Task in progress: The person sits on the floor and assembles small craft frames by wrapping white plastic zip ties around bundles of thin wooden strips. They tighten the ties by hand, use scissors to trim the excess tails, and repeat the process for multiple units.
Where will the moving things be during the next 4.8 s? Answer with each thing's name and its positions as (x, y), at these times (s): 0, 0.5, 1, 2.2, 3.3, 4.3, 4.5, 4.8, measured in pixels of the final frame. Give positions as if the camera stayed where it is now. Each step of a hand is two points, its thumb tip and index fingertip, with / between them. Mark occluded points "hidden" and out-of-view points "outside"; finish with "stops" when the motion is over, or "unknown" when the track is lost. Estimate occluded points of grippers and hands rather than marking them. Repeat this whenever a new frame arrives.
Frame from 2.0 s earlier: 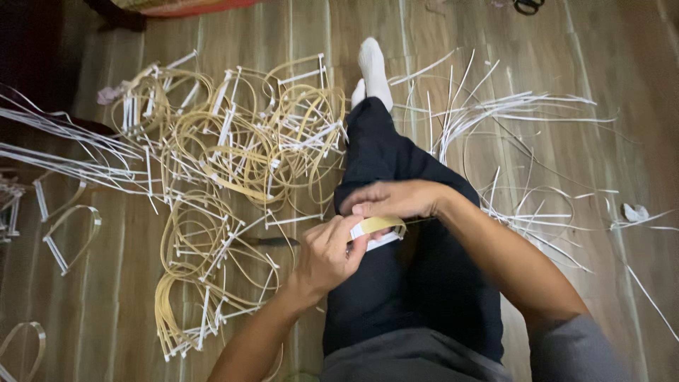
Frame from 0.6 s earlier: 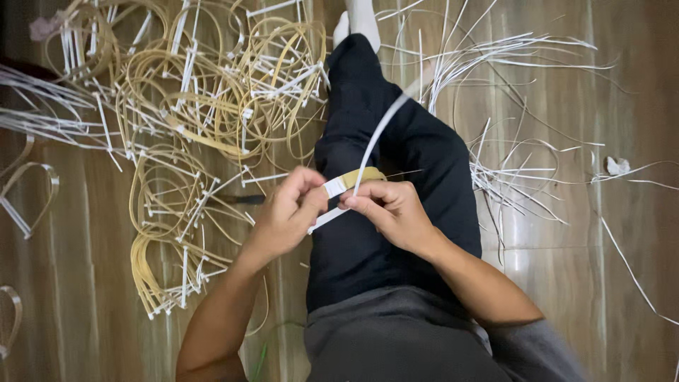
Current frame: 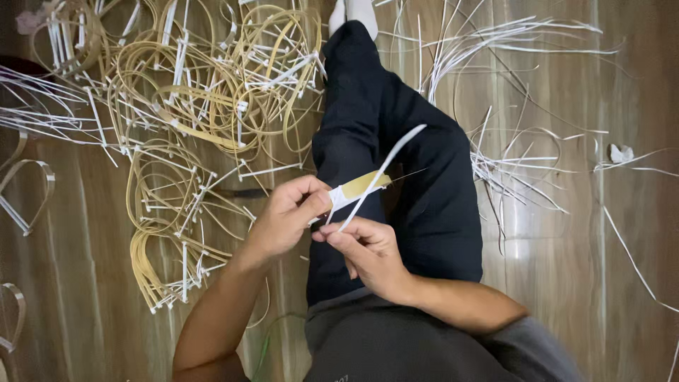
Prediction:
bamboo loop frame with white crossbars: (345, 195) (341, 193) (342, 199) (335, 201) (349, 181) (302, 165) (300, 168) (334, 173)
white plastic binding strip: (380, 173) (373, 159) (338, 257) (344, 168) (362, 202) (365, 180) (370, 179) (370, 206)
left hand: (326, 196)/(330, 203) (332, 209)/(325, 192) (337, 208)/(324, 193) (332, 207)/(325, 193) (339, 194)/(327, 178) (293, 175)/(278, 165) (291, 175)/(278, 166) (321, 182)/(309, 171)
right hand: (337, 233)/(324, 231) (329, 215)/(328, 213) (370, 229)/(354, 202) (366, 229)/(361, 191) (379, 217)/(369, 196) (421, 194)/(423, 187) (443, 191)/(438, 186) (397, 254)/(393, 247)

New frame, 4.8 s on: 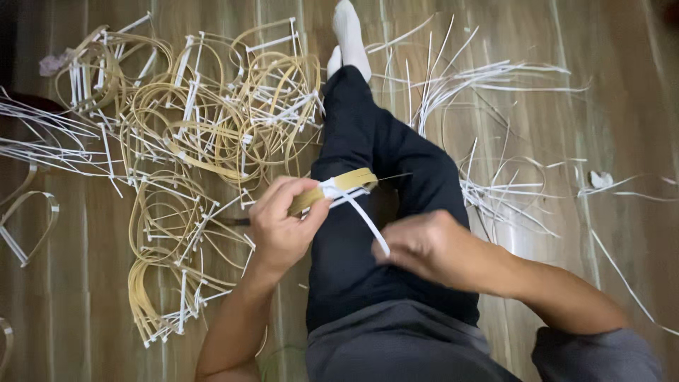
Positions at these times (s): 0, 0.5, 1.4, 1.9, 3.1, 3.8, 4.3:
bamboo loop frame with white crossbars: (333, 188) (323, 193) (353, 213) (356, 224) (359, 207) stops
white plastic binding strip: (366, 220) (368, 226) (413, 162) (408, 175) (404, 203) stops
left hand: (321, 197)/(310, 186) (316, 201)/(305, 187) (358, 219)/(349, 205) (363, 226)/(359, 210) (355, 215)/(348, 200) (361, 220)/(353, 202) (360, 218)/(353, 202)
right hand: (392, 265)/(388, 258) (388, 264)/(384, 251) (383, 209)/(387, 182) (371, 205)/(373, 165) (370, 215)/(385, 204) (379, 219)/(395, 197) (377, 223)/(393, 208)

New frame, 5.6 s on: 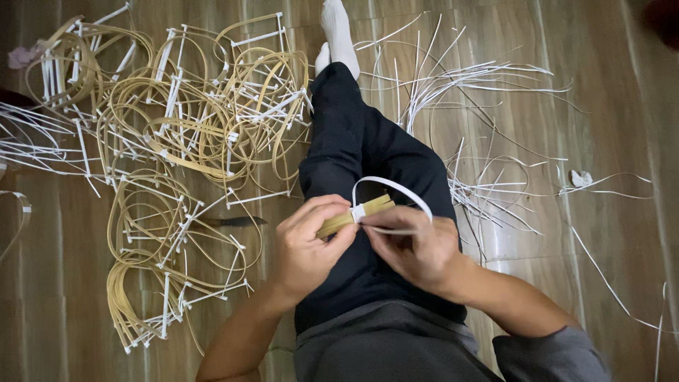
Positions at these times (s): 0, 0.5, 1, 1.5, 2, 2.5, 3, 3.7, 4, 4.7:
bamboo loop frame with white crossbars: (355, 214) (352, 224) (350, 221) (348, 220) (345, 226) (355, 238) (359, 238) (354, 233) (337, 219) (338, 224)
white plastic binding strip: (403, 191) (397, 174) (403, 216) (401, 234) (391, 272) (364, 148) (361, 142) (424, 181) (358, 242) (342, 287)
left hand: (352, 222)/(346, 208) (352, 232)/(345, 216) (345, 230)/(343, 215) (345, 229)/(339, 212) (345, 232)/(340, 217) (344, 243)/(343, 230) (348, 242)/(346, 230) (340, 238)/(340, 227) (318, 227)/(322, 213) (327, 235)/(329, 217)
right hand: (367, 225)/(381, 211) (373, 231)/(384, 196) (357, 241)/(366, 205) (364, 234)/(364, 228) (362, 215)/(360, 185) (451, 69)/(459, 64) (358, 213)/(347, 184) (379, 189)/(375, 181) (374, 261)/(365, 243) (348, 243)/(348, 237)

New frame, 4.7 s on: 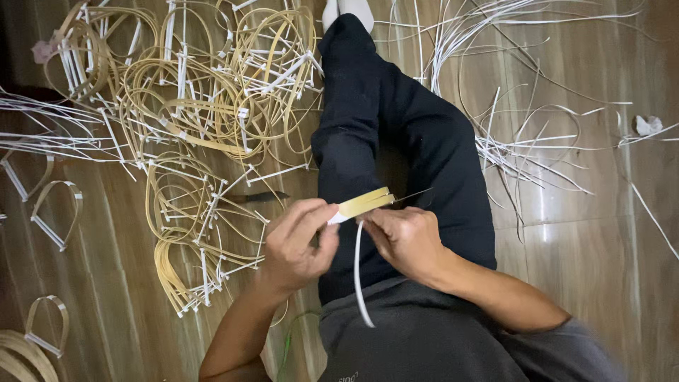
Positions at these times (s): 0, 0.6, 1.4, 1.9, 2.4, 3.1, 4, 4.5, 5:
bamboo loop frame with white crossbars: (345, 210) (351, 216) (352, 206) (339, 219) (329, 202) (319, 208) (312, 217) stops
white plastic binding strip: (358, 271) (362, 197) (319, 217) (331, 294) (286, 293) (295, 245) (283, 268) (263, 275) (275, 273)
left hand: (335, 222)/(333, 204) (362, 224)/(346, 203) (345, 218)/(344, 206) (353, 229)/(346, 224) (274, 280)/(258, 271) (322, 218)/(312, 218) (301, 242)/(301, 237) (298, 241)/(291, 242) (291, 248)/(287, 240)
right hand: (361, 226)/(361, 219) (390, 210)/(381, 167) (332, 278)/(337, 223) (360, 228)/(351, 182) (348, 200)/(339, 162) (336, 213)/(326, 169) (321, 229)/(312, 188) (314, 233)/(304, 197) (312, 236)/(303, 201)

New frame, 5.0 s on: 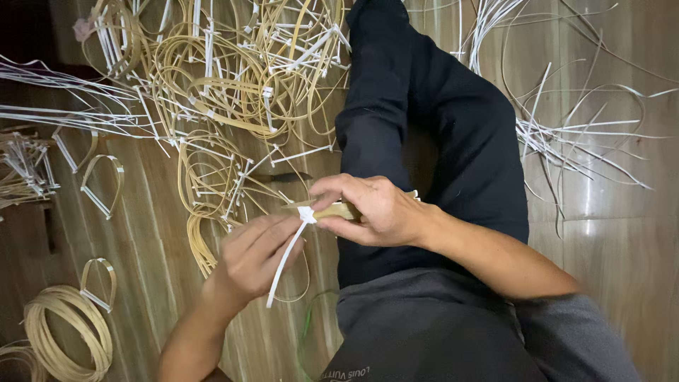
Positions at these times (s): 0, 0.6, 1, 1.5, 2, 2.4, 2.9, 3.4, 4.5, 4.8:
bamboo loop frame with white crossbars: (318, 212) (313, 216) (312, 217) (307, 215) (308, 219) (320, 222) (327, 224) (329, 220) (342, 176) (344, 177)
white plastic binding strip: (282, 263) (300, 271) (298, 273) (310, 275) (310, 284) (319, 281) (314, 200) (274, 182) (334, 214) (345, 253)
left hand: (300, 238)/(296, 231) (297, 247)/(296, 234) (300, 252)/(297, 237) (304, 252)/(296, 244) (297, 250)/(295, 240) (308, 221)/(309, 220) (309, 215)/(315, 215) (321, 206)/(325, 206) (323, 196)/(327, 178) (324, 202)/(327, 186)
right hand: (322, 227)/(313, 191) (315, 232)/(303, 206) (318, 232)/(309, 210) (317, 234)/(309, 219) (318, 237)/(310, 223) (328, 237)/(324, 225) (340, 238)/(340, 227) (348, 226)/(344, 223) (336, 233)/(337, 231) (338, 212)/(340, 230)

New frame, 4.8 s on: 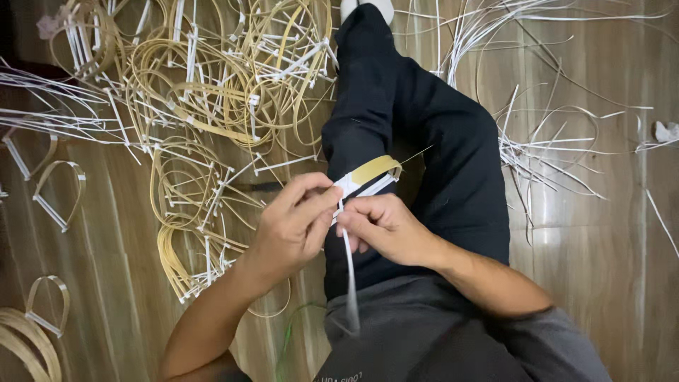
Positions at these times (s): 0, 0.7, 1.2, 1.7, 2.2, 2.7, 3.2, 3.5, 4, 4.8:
bamboo loop frame with white crossbars: (353, 183) (351, 194) (350, 193) (219, 243) (285, 257) (287, 265) (290, 265) (296, 273) (294, 279) (286, 266)
white plastic binding strip: (349, 260) (349, 267) (334, 253) (260, 186) (391, 260) (398, 298) (360, 272) (366, 245) (374, 234) (376, 228)
left hand: (332, 208)/(337, 191) (326, 215)/(329, 208) (329, 210)/(323, 197) (245, 185)/(257, 186) (366, 223)/(374, 216) (364, 250)/(367, 232) (354, 291)/(353, 291) (357, 266)/(359, 256) (373, 256)/(374, 240) (372, 245)/(372, 234)
right hand: (343, 219)/(343, 237) (336, 220)/(338, 238) (333, 219)/(328, 232) (419, 212)/(408, 201) (373, 226)/(359, 212) (385, 243)/(373, 232) stops

